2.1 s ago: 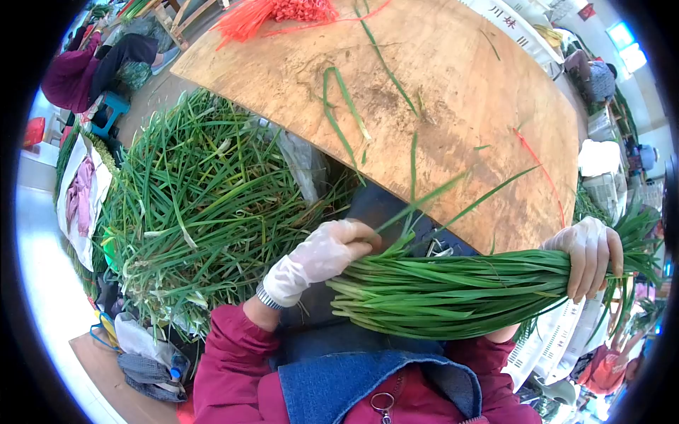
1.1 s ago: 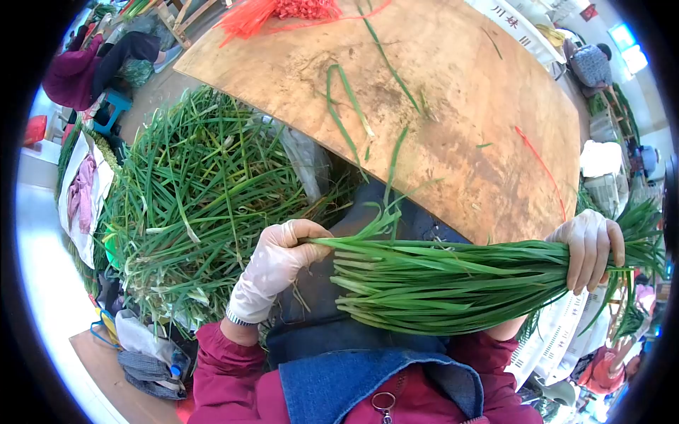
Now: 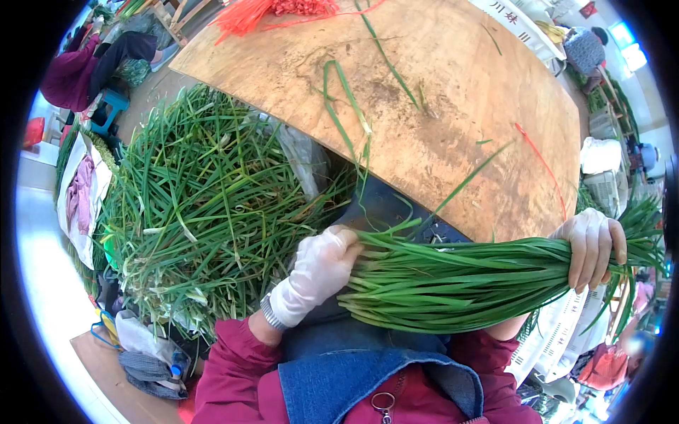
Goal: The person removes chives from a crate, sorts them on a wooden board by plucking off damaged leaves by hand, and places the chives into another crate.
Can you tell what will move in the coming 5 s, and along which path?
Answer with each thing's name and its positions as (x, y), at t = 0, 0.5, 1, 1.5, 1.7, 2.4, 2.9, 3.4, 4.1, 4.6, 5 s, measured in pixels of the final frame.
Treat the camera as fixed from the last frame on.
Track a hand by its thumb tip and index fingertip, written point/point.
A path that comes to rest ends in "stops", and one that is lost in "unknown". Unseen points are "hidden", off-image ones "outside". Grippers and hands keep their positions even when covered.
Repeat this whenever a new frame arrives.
left hand: (356, 248)/(355, 242) (294, 259)/(291, 255) (373, 270)/(377, 266) (224, 242)/(224, 235) (300, 271)/(301, 259) (353, 274)/(358, 265) (322, 252)/(333, 253) (173, 262)/(169, 248) (333, 245)/(335, 229) (368, 268)/(365, 260) (281, 254)/(281, 255)
right hand: (611, 277)/(620, 262) (615, 275)/(623, 260) (617, 282)/(625, 266) (616, 280)/(624, 263) (617, 281)/(625, 265) (614, 285)/(622, 269) (613, 266)/(620, 248) (609, 259)/(614, 242) (608, 264)/(613, 249) stops

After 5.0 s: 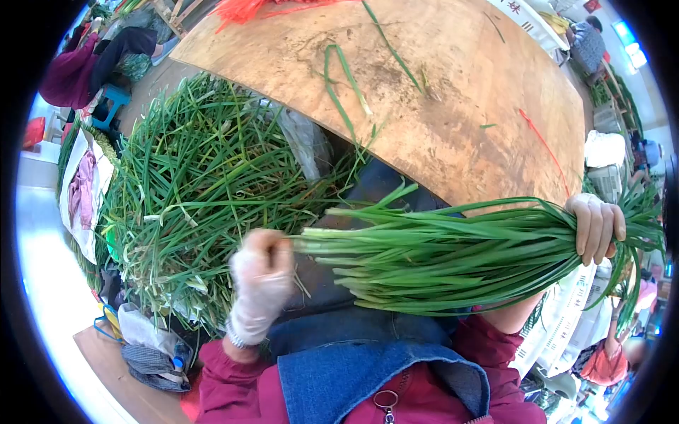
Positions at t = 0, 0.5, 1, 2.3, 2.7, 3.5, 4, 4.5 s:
bunch of green chives: (483, 257) (487, 256) (492, 256) (493, 250) (495, 245) (516, 166) (410, 79) (410, 79)
left hand: (281, 238)/(280, 238) (316, 222)/(324, 195) (160, 211)/(159, 199) (156, 250)/(153, 236) (257, 179)/(256, 154) (253, 215)/(252, 182) (278, 144)/(267, 125) (432, 228)/(444, 217)
right hand: (614, 254)/(621, 237) (614, 260)/(623, 246) (615, 259)/(623, 245) (622, 247)/(628, 232) (628, 239)/(633, 226) unknown

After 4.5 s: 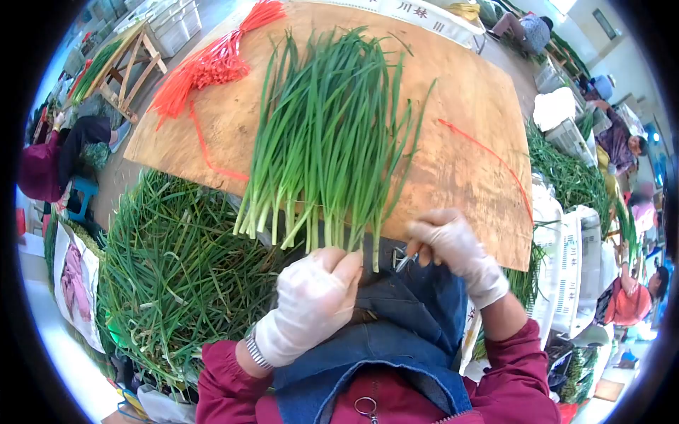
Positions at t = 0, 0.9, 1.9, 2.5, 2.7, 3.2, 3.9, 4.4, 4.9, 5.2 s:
left hand: (356, 268)/(361, 258) (387, 232)/(379, 236) (335, 283)/(326, 280) (345, 208)/(343, 214) (361, 216)/(360, 221) (214, 282)/(216, 285) (350, 213)/(349, 216) (374, 227)/(370, 231) (304, 281)/(300, 279) (369, 244)/(359, 243)
right hand: (409, 225)/(406, 235) (396, 215)/(394, 233) (416, 208)/(412, 213) (398, 210)/(393, 213) (385, 210)/(385, 214) (399, 209)/(391, 209) (400, 206)/(391, 209) (391, 212)/(388, 215) (409, 206)/(407, 210) (419, 202)/(407, 206)

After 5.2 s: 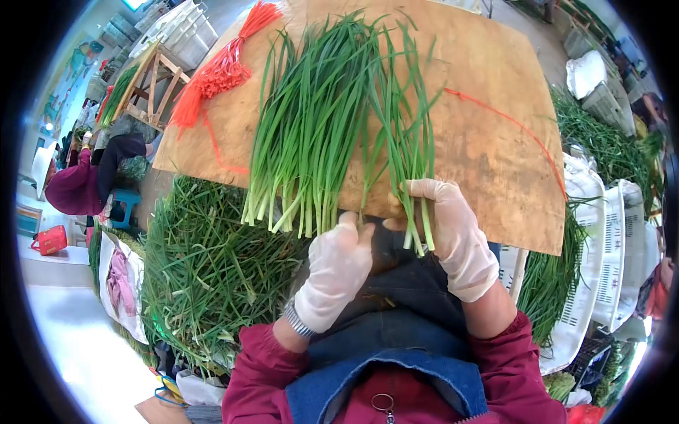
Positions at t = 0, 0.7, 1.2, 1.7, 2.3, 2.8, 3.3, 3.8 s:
left hand: (365, 227)/(357, 226) (371, 243)/(375, 256) (218, 289)/(216, 287) (314, 200)/(316, 184) (170, 249)/(161, 236) (338, 240)/(333, 241) (354, 230)/(365, 242) (332, 239)/(321, 235)
right hand: (411, 178)/(399, 184) (362, 213)/(366, 218) (373, 190)/(376, 196) (372, 184)/(373, 190) (363, 183)/(365, 191) (359, 186)/(365, 193) (376, 193)/(363, 186) (388, 184)/(381, 189)

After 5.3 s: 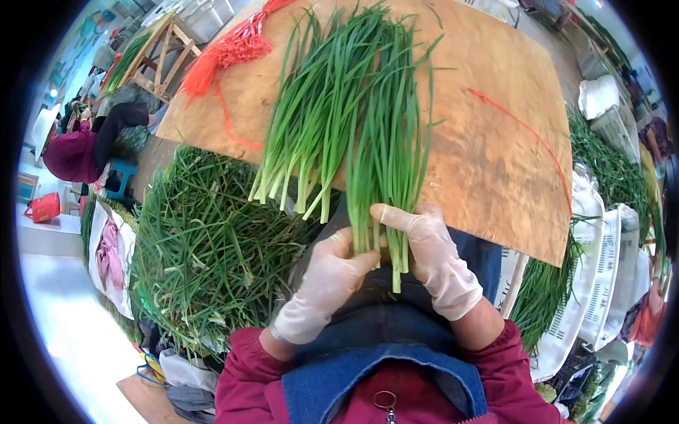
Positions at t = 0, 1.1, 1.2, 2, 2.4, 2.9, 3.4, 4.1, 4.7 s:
bunch of green chives: (366, 132) (359, 123) (359, 122) (298, 110) (286, 112) (291, 114) (297, 114) (295, 112) (310, 114)
left hand: (377, 256)/(380, 239) (373, 281)/(364, 241) (359, 290)/(360, 246) (335, 242)/(330, 208) (279, 213)/(266, 197) (290, 225)/(278, 211) (277, 182)/(273, 184) (267, 181)/(276, 189) (300, 184)/(318, 201)
right hand: (378, 211)/(374, 212) (364, 210)/(365, 207) (371, 209)/(375, 209) (331, 180)/(329, 177) (333, 185)/(328, 187) (336, 188)/(333, 191) (347, 175)/(339, 178) (355, 169)/(345, 169) (378, 161)/(364, 165)

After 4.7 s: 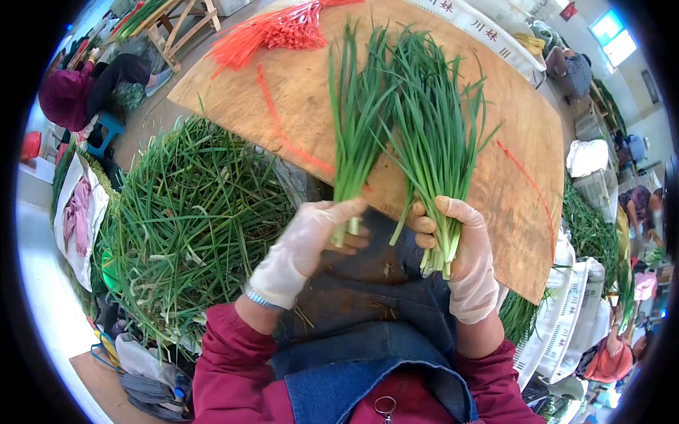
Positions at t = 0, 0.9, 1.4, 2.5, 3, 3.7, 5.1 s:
bunch of green chives: (414, 143) (449, 135) (525, 103) (398, 178) (389, 185) (624, 120) (588, 170)
red plastic tie strip: (283, 140) (283, 140) (270, 75) (277, 73) stops
left hand: (357, 201)/(361, 220) (397, 239)/(400, 220) (308, 116)/(306, 111) (400, 238)/(391, 212) (379, 274)/(372, 230) (589, 201)/(578, 65) (601, 190)/(586, 176)
right hand: (443, 199)/(426, 198) (437, 215)/(421, 216) (551, 177)/(527, 164) (351, 317)/(310, 287) (417, 234)/(399, 219) (634, 131)/(621, 97) (597, 149)/(588, 147)

